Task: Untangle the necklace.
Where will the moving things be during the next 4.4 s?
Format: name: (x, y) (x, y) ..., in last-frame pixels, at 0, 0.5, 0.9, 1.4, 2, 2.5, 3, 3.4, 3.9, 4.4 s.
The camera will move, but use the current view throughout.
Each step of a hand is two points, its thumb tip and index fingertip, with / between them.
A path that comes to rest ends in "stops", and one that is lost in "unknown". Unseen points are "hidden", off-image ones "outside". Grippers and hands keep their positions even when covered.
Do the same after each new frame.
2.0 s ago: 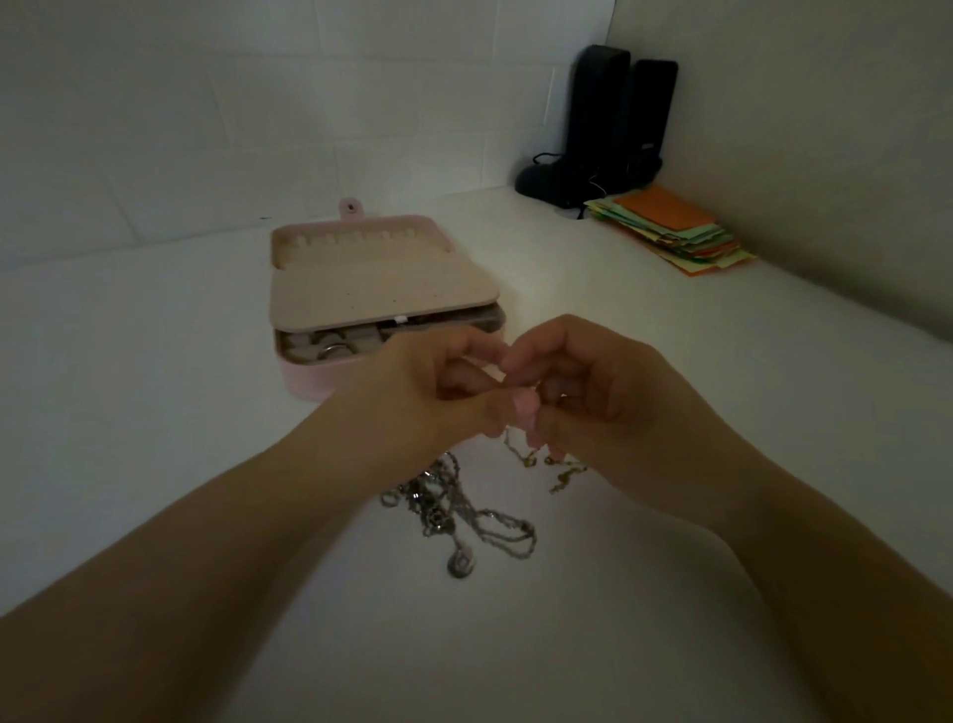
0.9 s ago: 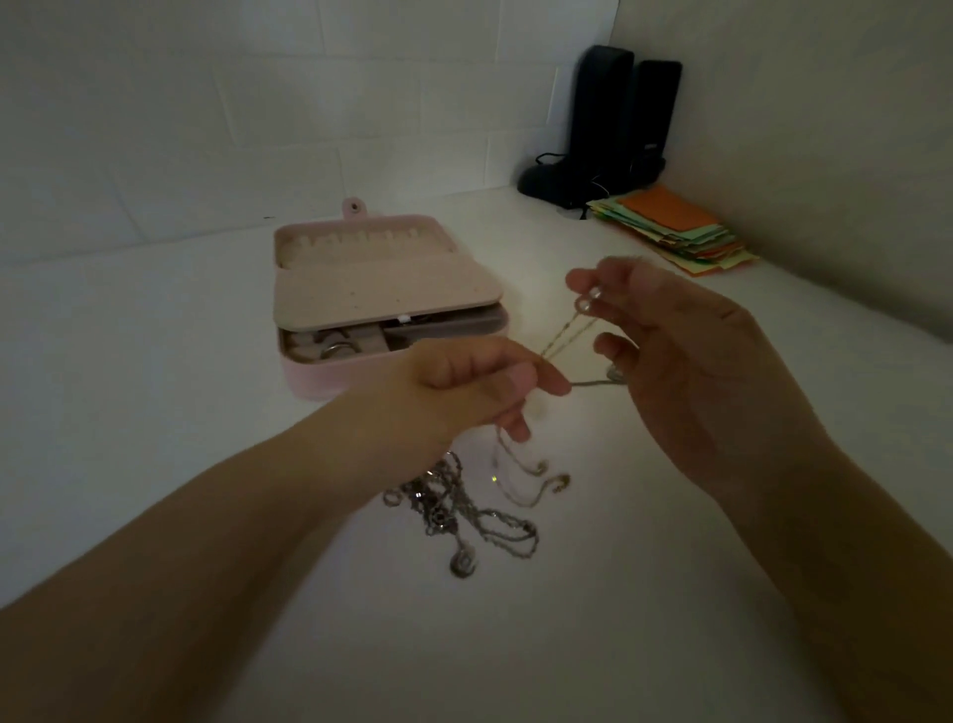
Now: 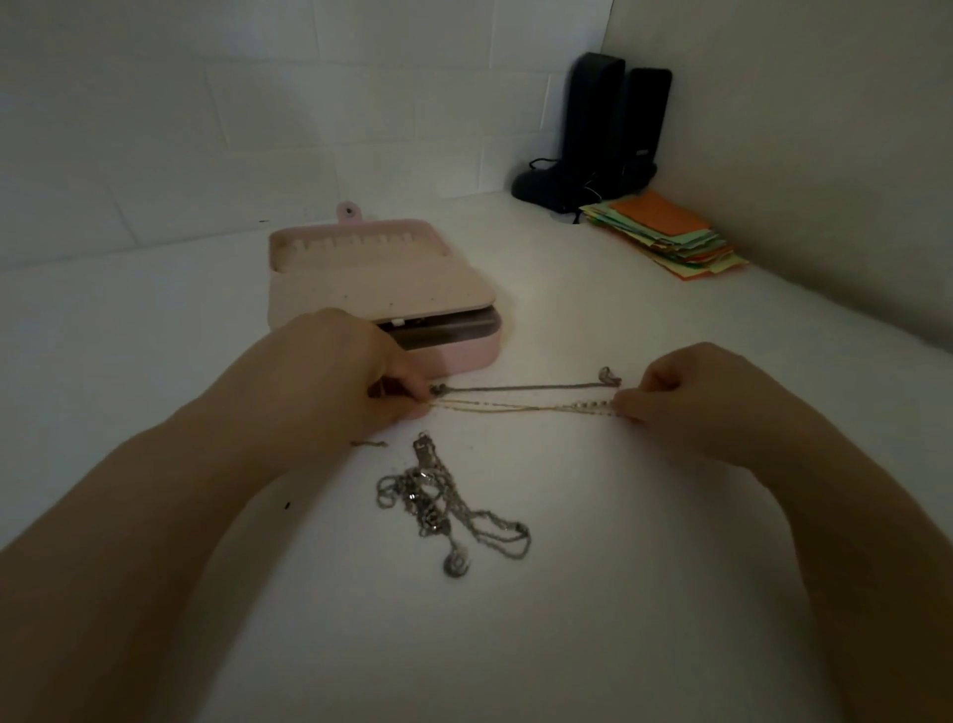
gold beaded necklace: (521, 407) (546, 417) stops
plain silver chain: (491, 528) (491, 528) (504, 492) (493, 476) (597, 404) (574, 435) (569, 412) (575, 365) (582, 355) (664, 370)
silver necklace with round pendant: (444, 529) (444, 529) (444, 529) (439, 529) (445, 531) (431, 524) (409, 486) (448, 507) (439, 565) (479, 539)
silver necklace with nameplate pendant: (420, 480) (420, 480) (420, 480) (417, 495) (425, 511) (405, 499) (444, 468) (421, 506) (391, 545) (461, 515)
left hand: (426, 403)/(444, 389) (468, 435)/(483, 432) (502, 512)/(511, 489) (514, 414)/(502, 441) (513, 431)/(513, 446) (505, 412)/(495, 444) (510, 444)/(515, 449) (493, 442)/(503, 447) (486, 439)/(480, 434) (512, 452)/(506, 433)
right hand: (606, 388)/(633, 417) (484, 532)/(489, 487) (511, 476)/(522, 488) (489, 480)/(503, 485) (659, 293)/(672, 318) (582, 339)/(612, 361) (643, 320)/(606, 348) (708, 271)/(660, 274) (735, 258)/(704, 240) (797, 232)/(766, 248)

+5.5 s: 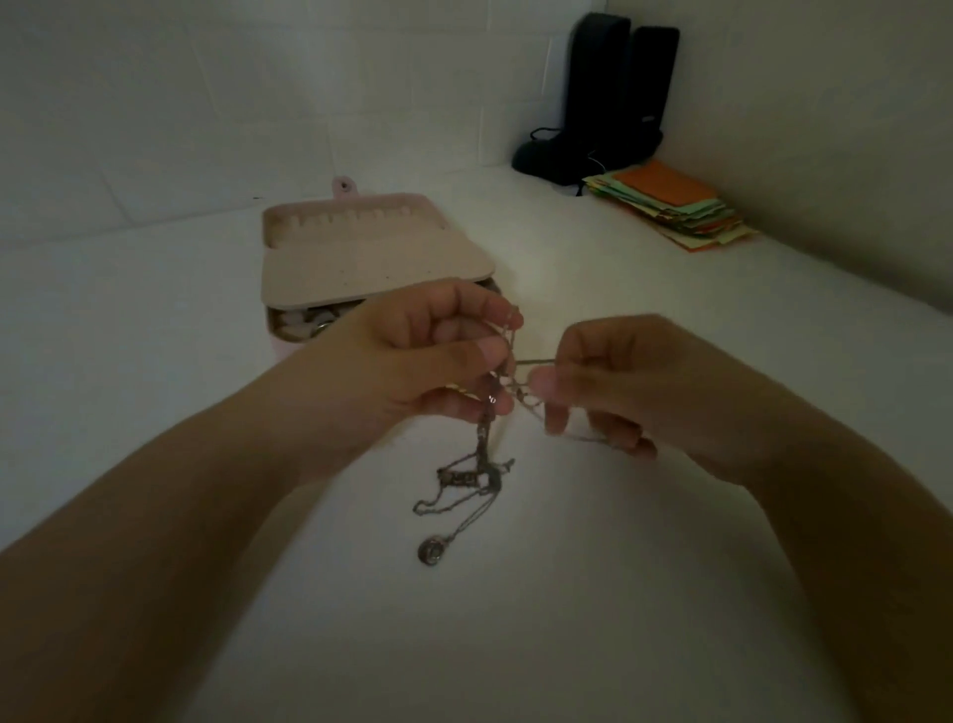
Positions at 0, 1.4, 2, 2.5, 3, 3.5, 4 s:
plain silver chain: (536, 400) (556, 384) (639, 305) (634, 332) (661, 381) (662, 378) (600, 372)
silver necklace with round pendant: (465, 514) (443, 497) (492, 430) (467, 453) (468, 468) (473, 475) (496, 572)
silver necklace with nameplate pendant: (462, 479) (464, 474) (457, 460) (433, 463) (398, 478) (419, 487) (455, 563)
left hand: (505, 357)/(526, 337) (461, 306)/(472, 301) (506, 343)/(451, 394) (473, 279)/(478, 406) (499, 326)/(493, 387) (535, 442)/(562, 432) (535, 468)/(589, 501)
right hand: (539, 395)/(547, 412) (558, 359)/(548, 397) (724, 251)/(717, 288) (668, 290)/(650, 323) (657, 313)/(642, 353) (675, 281)/(647, 309) (612, 273)/(598, 298)

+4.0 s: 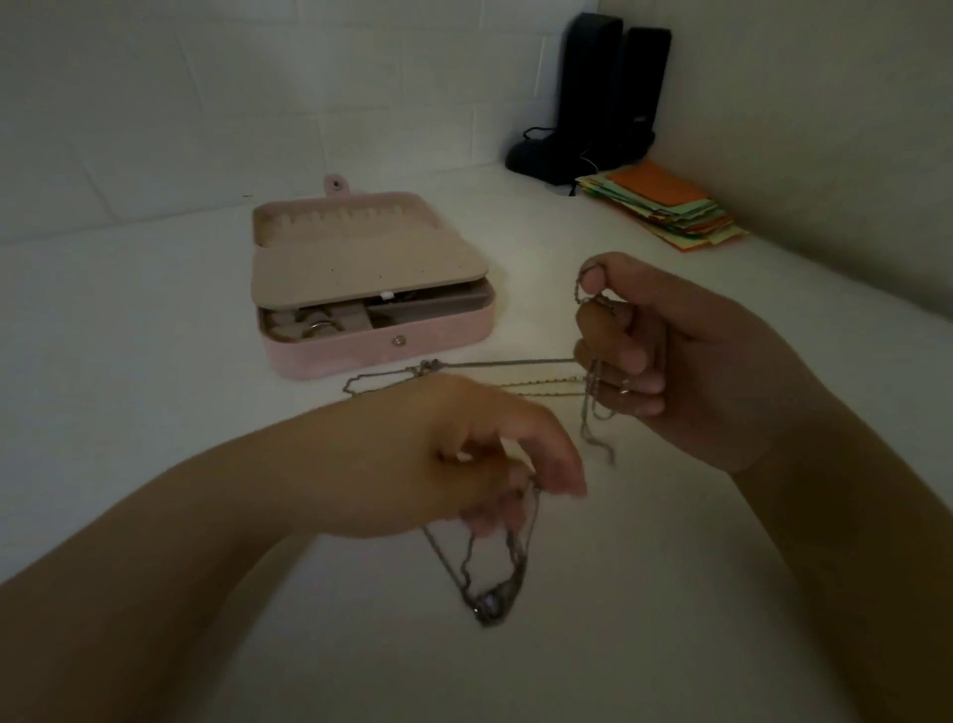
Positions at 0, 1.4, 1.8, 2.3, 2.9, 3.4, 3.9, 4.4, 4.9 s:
plain silver chain: (596, 373) (505, 428) (507, 424) (528, 421) stops
silver necklace with round pendant: (491, 574) (488, 550) (488, 550) (488, 550) (495, 533) (491, 482) (468, 471) (431, 473) (418, 455)
silver necklace with nameplate pendant: (450, 566) (424, 527) (424, 527) (424, 527) (424, 527) (401, 487) (400, 476) (494, 370) (461, 407)
left hand: (530, 469)/(584, 502) (414, 437)/(376, 431) (411, 439)/(373, 430) (445, 444)/(429, 416) (506, 497)/(501, 491) (481, 366)/(489, 375) (491, 395)/(528, 397) (493, 371)/(504, 397) (470, 396)/(527, 334)
right hand: (607, 274)/(593, 299) (601, 419)/(600, 413) (613, 419)/(597, 403) (498, 487)/(485, 457) (524, 402)/(512, 405) (632, 296)/(619, 279) (740, 217)/(754, 193) (655, 280)/(648, 288) (518, 390)/(505, 390)

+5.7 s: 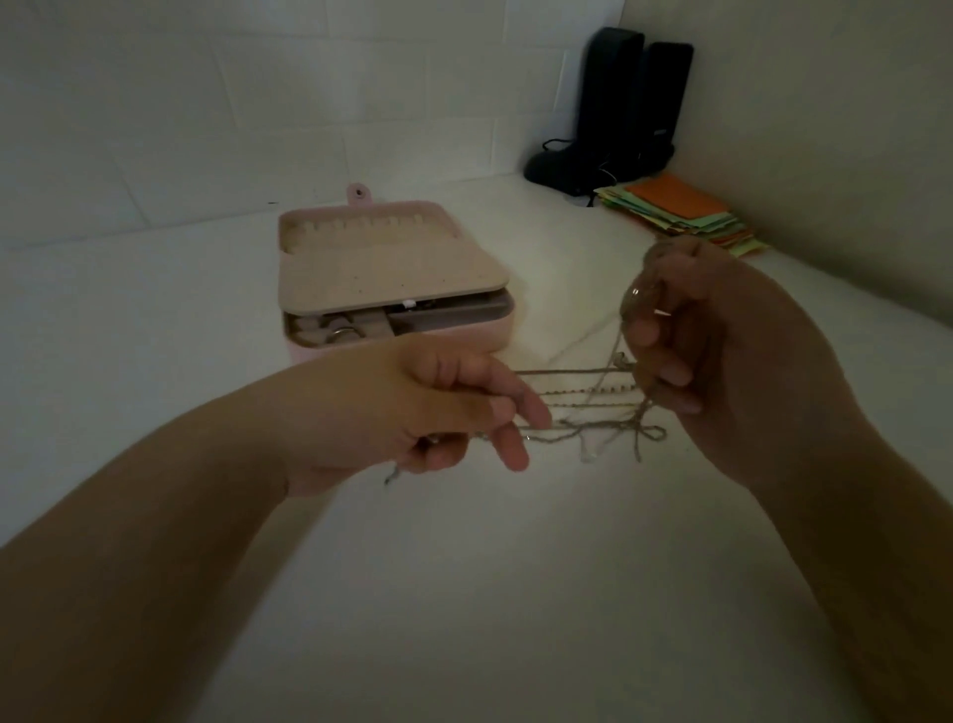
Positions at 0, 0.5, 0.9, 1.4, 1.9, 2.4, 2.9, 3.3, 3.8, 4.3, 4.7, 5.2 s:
silver necklace with round pendant: (417, 450) (406, 426) (423, 442) (414, 464) (404, 468) (417, 491) (384, 498) (376, 503) (306, 519) (355, 549) (387, 554) (471, 465)
silver necklace with nameplate pendant: (610, 373) (617, 367) (625, 361) (644, 345) (643, 359) (643, 373) (612, 441) (588, 473) (728, 439) (570, 540) (535, 598) (602, 540)
left hand: (533, 416)/(554, 427) (494, 388)/(539, 388) (529, 470)/(491, 445) (528, 394)/(436, 444) (518, 417)/(506, 488) (523, 443)/(538, 436) (491, 345)/(478, 377) (439, 385)/(442, 424) (384, 377)/(385, 413) (440, 413)/(494, 431) (437, 425)/(521, 391) (470, 459)/(482, 475)
right hand: (652, 270)/(659, 290) (730, 249)/(704, 281) unknown

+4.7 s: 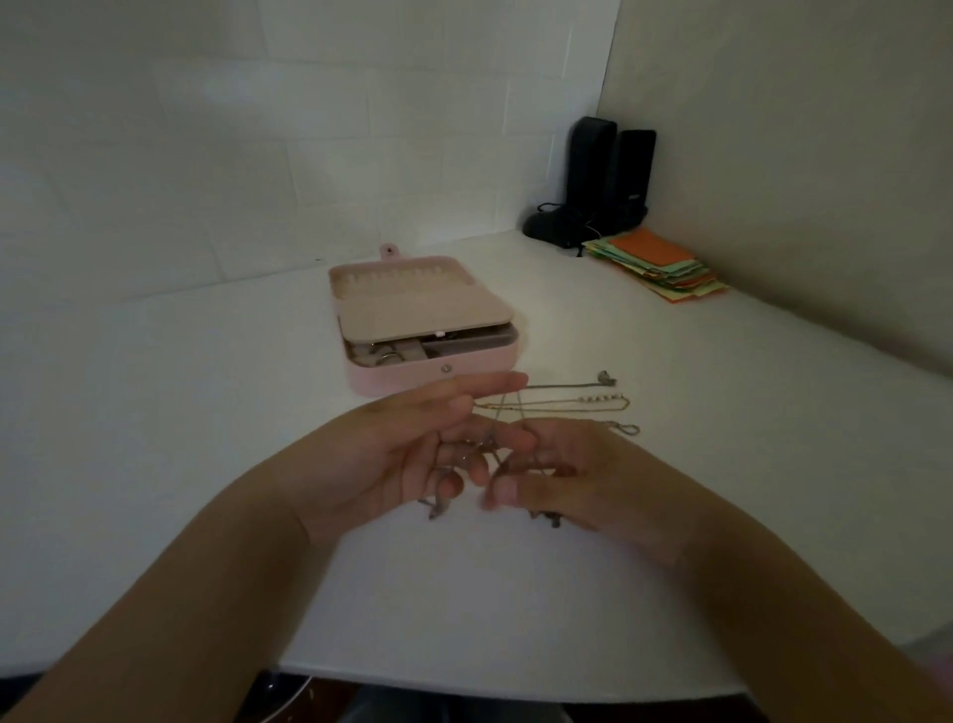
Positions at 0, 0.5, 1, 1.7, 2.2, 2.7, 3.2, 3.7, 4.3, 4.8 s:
silver necklace with round pendant: (444, 484) (494, 436) (487, 444) (477, 424) (516, 405) (477, 431) (463, 442) (488, 436) (451, 425) (470, 420)
silver necklace with nameplate pendant: (539, 504) (581, 470) (584, 479) (585, 481) (602, 466) (591, 470) (597, 467) (601, 462) (595, 465) (593, 466)
left hand: (474, 403)/(526, 386) (491, 439)/(501, 446) (476, 405)/(481, 427) (485, 388)/(478, 403) (475, 396)/(456, 412) (453, 366)/(499, 376) (471, 406)/(502, 403) (487, 436)/(498, 442) (435, 355)/(429, 389) (463, 424)/(488, 353)
right hand: (488, 481)/(474, 474) (563, 379)/(535, 412) (584, 380)/(551, 410) (580, 386)/(551, 412) (600, 366)/(573, 391) (574, 378)/(550, 405) (578, 376)/(558, 393) (597, 364)/(573, 384) (579, 377)/(557, 399) (570, 381)/(551, 406)

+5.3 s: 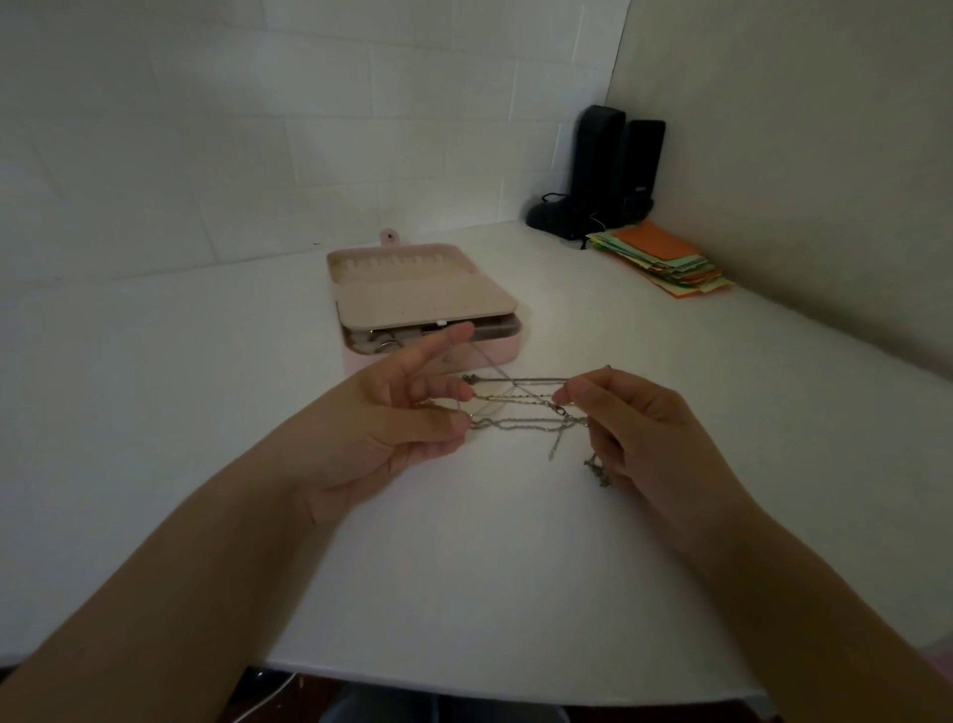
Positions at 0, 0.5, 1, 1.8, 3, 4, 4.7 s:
silver necklace with round pendant: (476, 417) (472, 429) (486, 450) (486, 440) (448, 417) (441, 493) (507, 431)
silver necklace with nameplate pendant: (593, 462) (596, 462) (581, 470) (600, 455) (610, 434) (566, 479) (573, 493)
left hand: (463, 437)/(486, 335) (468, 469)/(497, 340) (480, 453)/(514, 338) (490, 437)/(527, 382) (459, 369)/(466, 392) (468, 356)/(506, 469) (503, 449)/(518, 442)
right hand: (570, 381)/(552, 405) (574, 377)/(556, 398) (545, 397)/(535, 419) (614, 350)/(595, 370) (688, 327)/(668, 341) (570, 397)/(560, 448) (525, 336)/(517, 350)

